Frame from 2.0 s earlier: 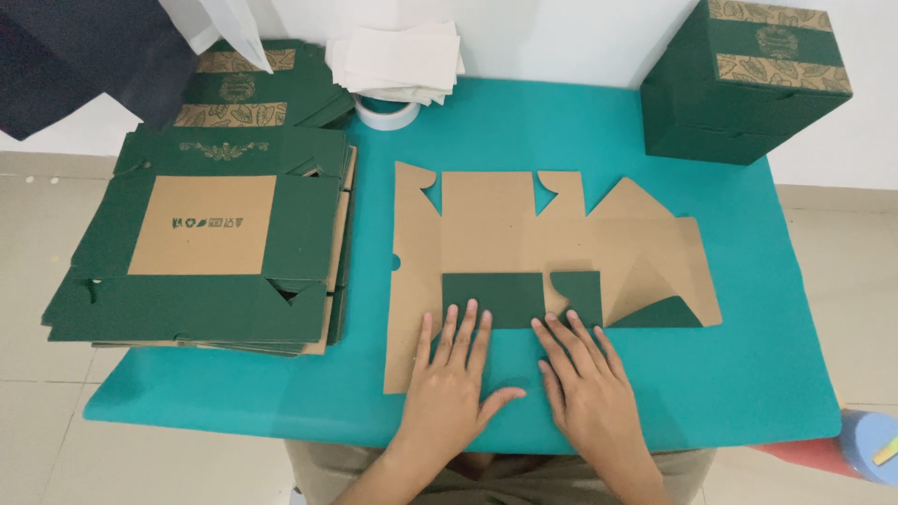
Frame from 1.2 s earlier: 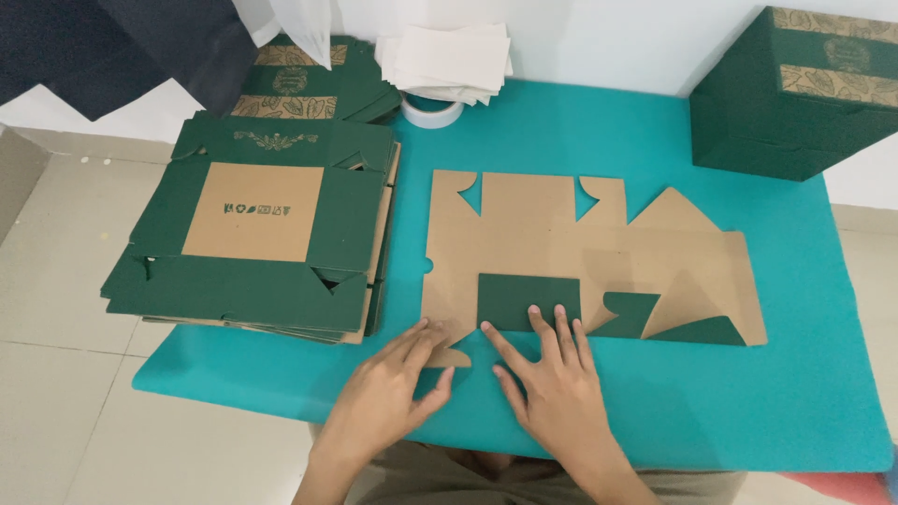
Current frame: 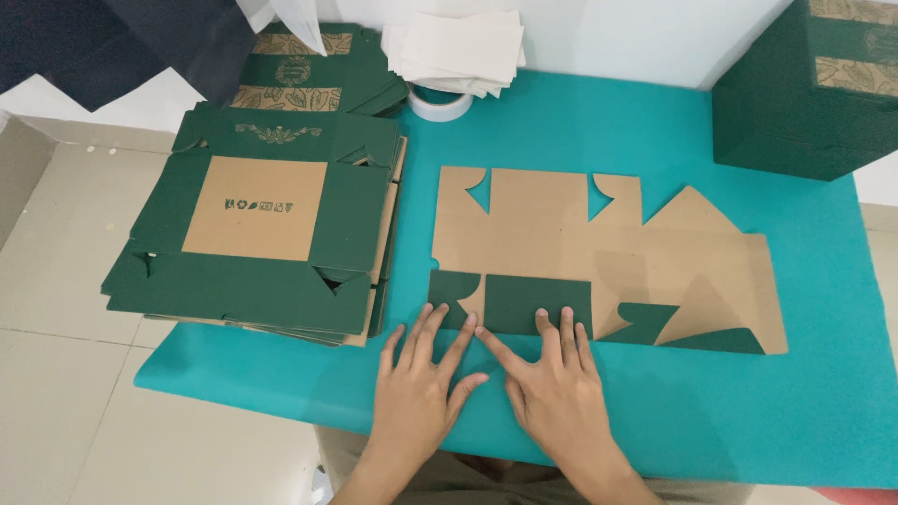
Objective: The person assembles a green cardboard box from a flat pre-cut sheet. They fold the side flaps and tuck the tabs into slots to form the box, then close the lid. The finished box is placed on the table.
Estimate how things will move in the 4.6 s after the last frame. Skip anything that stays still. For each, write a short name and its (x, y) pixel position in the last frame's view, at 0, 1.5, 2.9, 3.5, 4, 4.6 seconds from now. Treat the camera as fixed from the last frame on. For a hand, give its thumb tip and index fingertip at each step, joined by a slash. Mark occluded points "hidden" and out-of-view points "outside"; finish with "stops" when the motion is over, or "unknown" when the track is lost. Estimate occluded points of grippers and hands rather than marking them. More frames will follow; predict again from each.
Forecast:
green and brown cardboard box blank: (592, 264) (597, 261) (610, 270) (591, 265) (576, 267) (573, 266)
left hand: (486, 376)/(474, 317) (457, 350)/(410, 283) (603, 449)/(614, 407) (498, 402)/(509, 401) (386, 236)/(393, 236) (423, 228)/(436, 201)
right hand: (510, 367)/(483, 325) (716, 366)/(732, 325) (685, 240)/(691, 219) (689, 183)/(684, 162) (745, 348)/(735, 313) (729, 399)/(747, 355)

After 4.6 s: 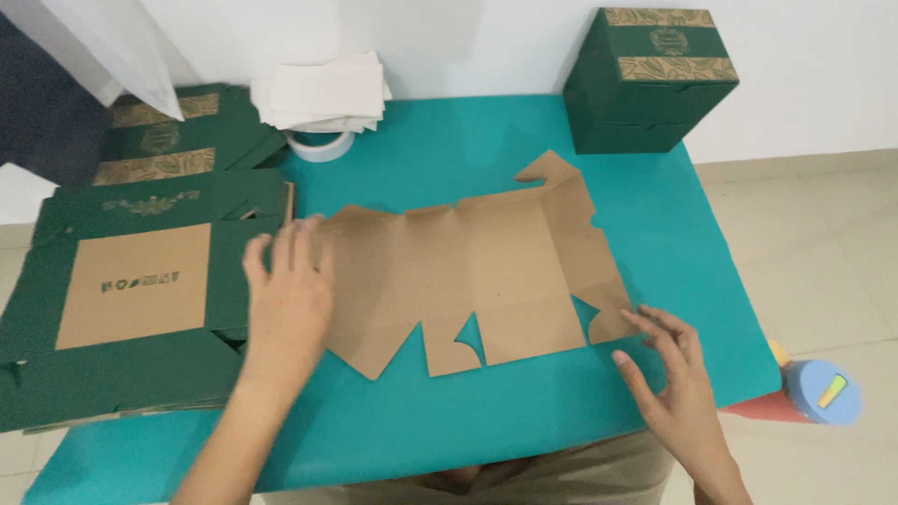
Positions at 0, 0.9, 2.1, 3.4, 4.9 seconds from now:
green and brown cardboard box blank: (463, 272) (450, 267) (444, 270) (454, 271) (451, 267)
left hand: (316, 267)/(324, 239) (563, 338)/(557, 297) (558, 330)/(551, 302) (481, 360)/(480, 308) (475, 367)/(482, 320)
right hand: (619, 357)/(625, 315) (612, 283)/(610, 262) (613, 309)/(589, 294) (612, 307)/(603, 283) (594, 317)/(581, 300)

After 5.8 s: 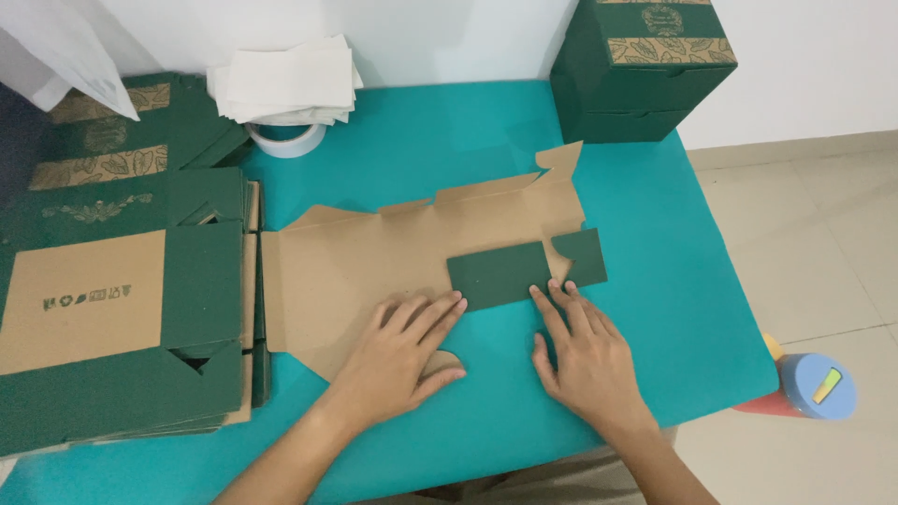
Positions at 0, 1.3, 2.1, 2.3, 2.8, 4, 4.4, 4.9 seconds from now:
left hand: (464, 372)/(464, 303) (445, 393)/(420, 292) (428, 387)/(417, 300) (422, 365)/(413, 315) (414, 309)/(391, 259) (426, 365)/(412, 317) (361, 385)/(366, 339) (323, 319)/(333, 283)
right hand: (536, 335)/(533, 291) (480, 352)/(471, 307) (473, 352)/(462, 312) (470, 356)/(462, 314) (462, 355)/(450, 317) (473, 355)/(449, 316) stops

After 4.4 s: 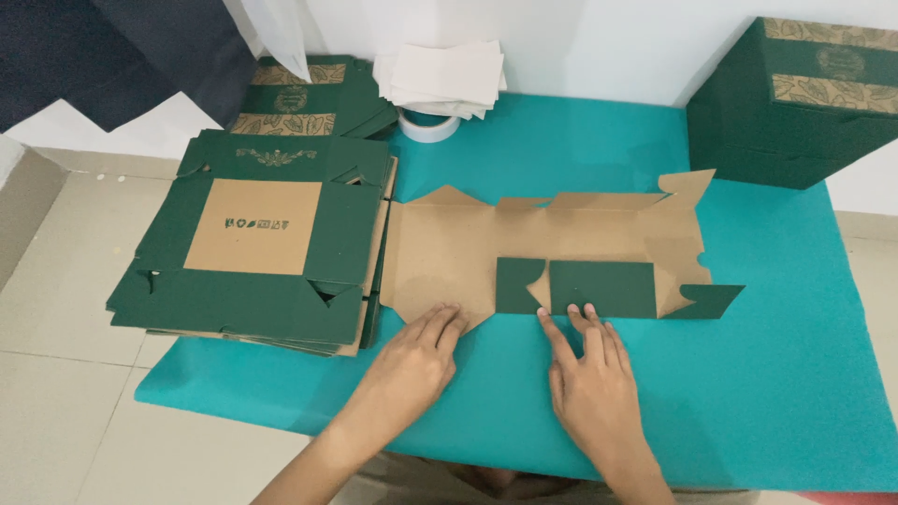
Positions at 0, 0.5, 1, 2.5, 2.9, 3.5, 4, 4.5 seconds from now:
green and brown cardboard box blank: (544, 255) (546, 254) (546, 253) (546, 252) (548, 253) (510, 260) (477, 272) (471, 267)
left hand: (449, 356)/(464, 315) (432, 288)/(450, 257) (494, 351)/(495, 304) (480, 350)/(452, 301) (418, 307)/(417, 272) (365, 345)/(405, 289) (505, 326)/(502, 271) (500, 333)/(502, 302)
right hand: (560, 356)/(545, 313) (562, 359)/(545, 312) (562, 358)/(545, 314) (563, 360)/(545, 312) (563, 359)/(547, 312) (529, 376)/(508, 331) (555, 384)/(549, 377) (644, 340)/(653, 329)

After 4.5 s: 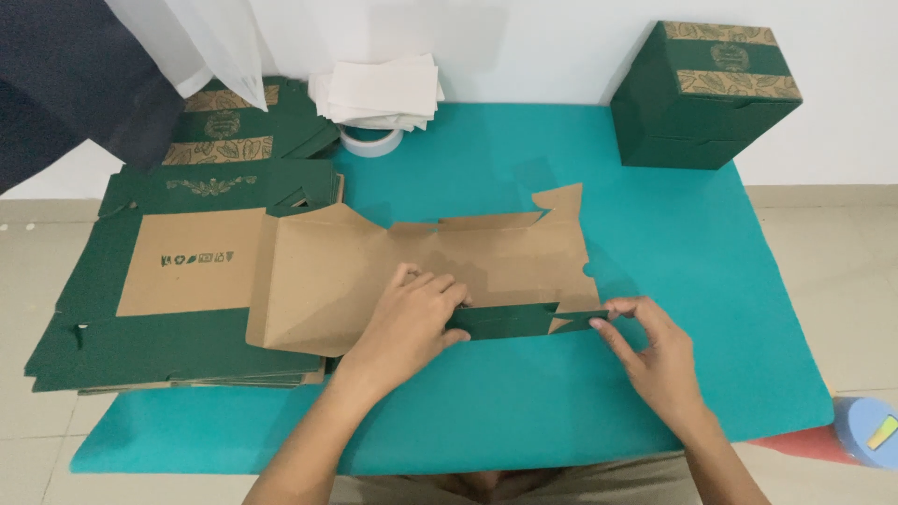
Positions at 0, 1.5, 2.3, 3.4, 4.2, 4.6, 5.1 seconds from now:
left hand: (465, 338)/(463, 308) (468, 326)/(473, 320) (471, 319)/(475, 330) (476, 326)/(482, 333) stops
right hand: (599, 325)/(606, 313) (531, 309)/(530, 307) (542, 318)/(544, 314) (537, 326)/(545, 323) (526, 317)/(530, 312) (534, 318)/(538, 316) (525, 320)/(530, 320)

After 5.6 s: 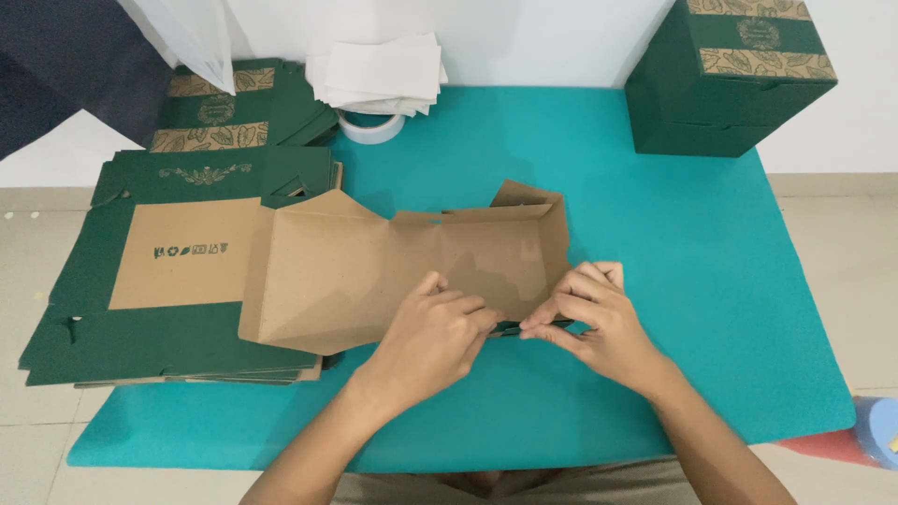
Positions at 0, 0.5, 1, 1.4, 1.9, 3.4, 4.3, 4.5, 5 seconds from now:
green and brown cardboard box blank: (413, 272) (419, 274) (421, 270) (421, 263) (441, 251) (482, 246) (549, 238) (556, 232) (561, 240)
left hand: (483, 328)/(492, 327) (388, 362)/(397, 317) (444, 342)/(438, 346) (459, 326)/(451, 343) (484, 335)/(488, 336) (446, 298)/(426, 262) (475, 380)/(463, 300) (461, 346)/(449, 322) (465, 336)/(447, 326)
right hand: (519, 327)/(534, 327) (524, 330)/(521, 310) (523, 323)/(519, 322) (520, 325)/(522, 325) (518, 330)/(516, 326) (587, 353)/(566, 308) (543, 325)/(543, 287) (547, 324)/(561, 280) (589, 320)/(588, 317)

